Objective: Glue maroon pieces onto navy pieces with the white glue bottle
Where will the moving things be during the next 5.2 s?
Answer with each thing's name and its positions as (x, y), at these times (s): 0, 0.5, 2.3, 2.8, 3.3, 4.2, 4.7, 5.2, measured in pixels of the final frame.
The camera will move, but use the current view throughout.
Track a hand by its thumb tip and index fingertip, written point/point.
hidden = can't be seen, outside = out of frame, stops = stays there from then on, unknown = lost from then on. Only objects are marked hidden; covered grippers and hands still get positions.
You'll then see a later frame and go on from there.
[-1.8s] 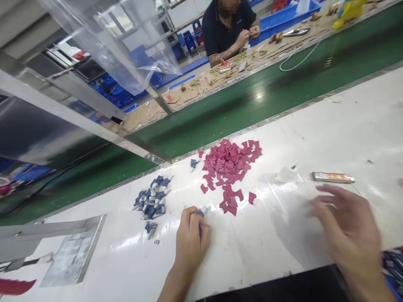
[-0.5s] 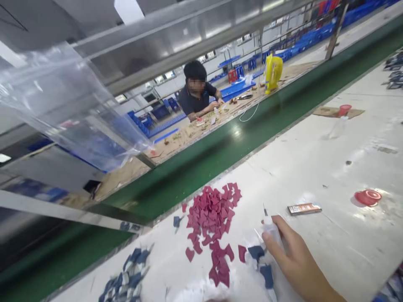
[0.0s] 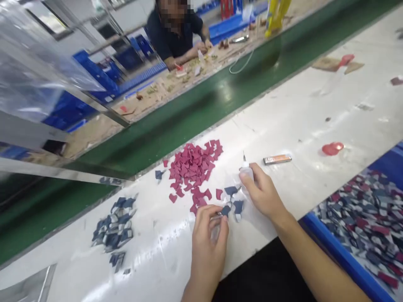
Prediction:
white glue bottle: (247, 174) (245, 177) (252, 171) (250, 178) (259, 181) (259, 202) (258, 205) (264, 205)
navy and grey piece: (238, 207) (238, 207) hidden hidden (242, 220) (237, 214) stops
navy and grey piece: (225, 211) hidden hidden hidden (222, 220) hidden hidden hidden
left hand: (222, 219)/(224, 214) (227, 224)/(233, 216) unknown
right hand: (240, 175)/(243, 183) (238, 175)/(241, 181) (249, 167)/(254, 171) (241, 173)/(239, 169) (253, 177)/(253, 174) (250, 203)/(257, 211) (249, 206)/(255, 210) (253, 206)/(264, 212)

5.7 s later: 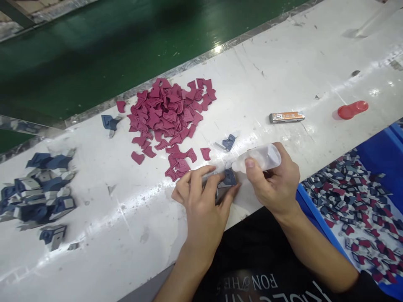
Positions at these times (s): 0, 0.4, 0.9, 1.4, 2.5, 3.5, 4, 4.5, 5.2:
white glue bottle: (259, 159) (262, 166) (287, 156) (258, 172) (263, 168) (288, 163) (297, 156) (296, 168) (264, 187)
navy and grey piece: (229, 177) (229, 176) (238, 167) stops
navy and grey piece: hidden hidden (212, 189) (224, 183) (224, 184) (219, 177) (212, 170) stops
navy and grey piece: (229, 143) (229, 143) (229, 143) (229, 143) (229, 143) (229, 143) (229, 143) (230, 190) (231, 197)
left hand: (233, 184)/(225, 179) (232, 183)/(225, 180) (222, 192)/(207, 175) (228, 190)/(222, 186) (228, 189)/(222, 186) (224, 184)/(216, 180) (225, 155)/(223, 136) (229, 196)/(224, 189) (234, 201)/(227, 201)
right hand: (246, 158)/(257, 168) (245, 168)/(255, 172) (280, 152)/(273, 158) (244, 176)/(250, 180) (248, 170)/(254, 175) (281, 162)/(271, 163) (298, 152)/(282, 164) (289, 164)/(280, 169) (248, 193)/(254, 190)

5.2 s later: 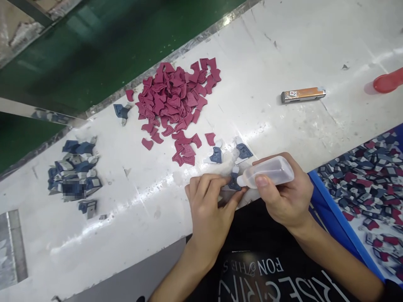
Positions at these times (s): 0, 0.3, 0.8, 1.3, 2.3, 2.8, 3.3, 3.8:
white glue bottle: (268, 172) (268, 175) (278, 173) (269, 168) (259, 98) (251, 110) stops
navy and grey piece: (234, 181) (233, 181) (234, 181) (234, 181) (233, 184) (232, 185) (232, 187) (233, 190)
left hand: (238, 186)/(230, 185) (239, 187)/(231, 185) (239, 187)/(231, 185) (238, 187)/(230, 186) (238, 187)/(231, 184) (237, 188)/(231, 186) (230, 195)/(226, 193) (235, 197)/(231, 193)
right hand: (251, 177)/(258, 175) (251, 179)/(258, 178) (257, 176)/(267, 175) (249, 172)/(259, 169) (247, 114)/(255, 86) (253, 133)/(254, 127) (184, 151)/(192, 156) (241, 180)/(244, 173)

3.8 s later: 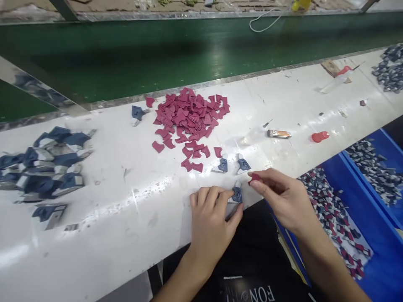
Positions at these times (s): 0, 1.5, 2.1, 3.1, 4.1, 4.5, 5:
navy and grey piece: (236, 195) (233, 183) (231, 181) (233, 180) (243, 187) (249, 192) (249, 192)
maroon piece: (254, 177) (234, 181) (230, 183) (234, 178) (246, 186) (253, 190) (253, 190)
left hand: (237, 202)/(235, 197) (228, 203)/(238, 201) (227, 200)/(237, 207) (230, 203)/(236, 203) (194, 220)/(207, 222) (192, 188)/(190, 174) (228, 188)/(229, 181)
right hand: (250, 181)/(249, 178) (231, 190)/(244, 197) (228, 187)/(241, 199) (230, 189)/(240, 200) (193, 187)/(194, 192) (202, 226)/(198, 226) (222, 247)/(219, 246)

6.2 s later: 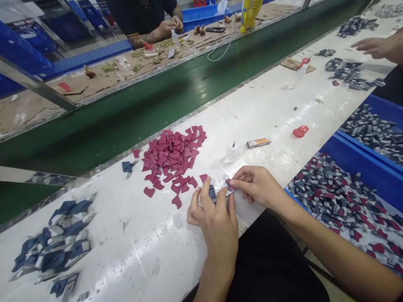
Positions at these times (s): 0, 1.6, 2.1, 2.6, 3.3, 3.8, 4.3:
left hand: (227, 194)/(227, 189) (234, 206)/(233, 191) unknown
right hand: (223, 183)/(232, 185) (215, 183)/(230, 184) (221, 185)/(225, 185) (220, 188)/(231, 189) (223, 181)/(233, 184) (220, 182)/(233, 184) (218, 180)/(223, 184)

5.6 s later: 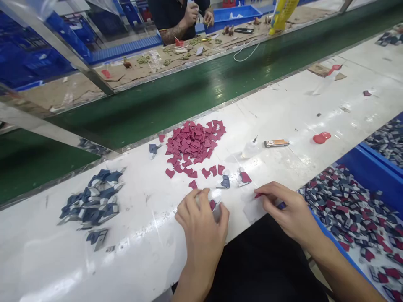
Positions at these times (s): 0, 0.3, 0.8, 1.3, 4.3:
navy and grey piece: (225, 181) (227, 184) (238, 196) (238, 198) (247, 192)
maroon piece: (258, 195) (251, 196) (248, 196) (242, 196) (248, 192)
left hand: (218, 201)/(210, 189) (230, 189)/(224, 184) (241, 203)/(236, 199) (243, 203)/(237, 203) (245, 194)/(242, 202)
right hand: (262, 195)/(254, 194) (254, 192)/(246, 193) (244, 193)/(245, 191) (238, 194)/(242, 194) (251, 187)/(248, 201)

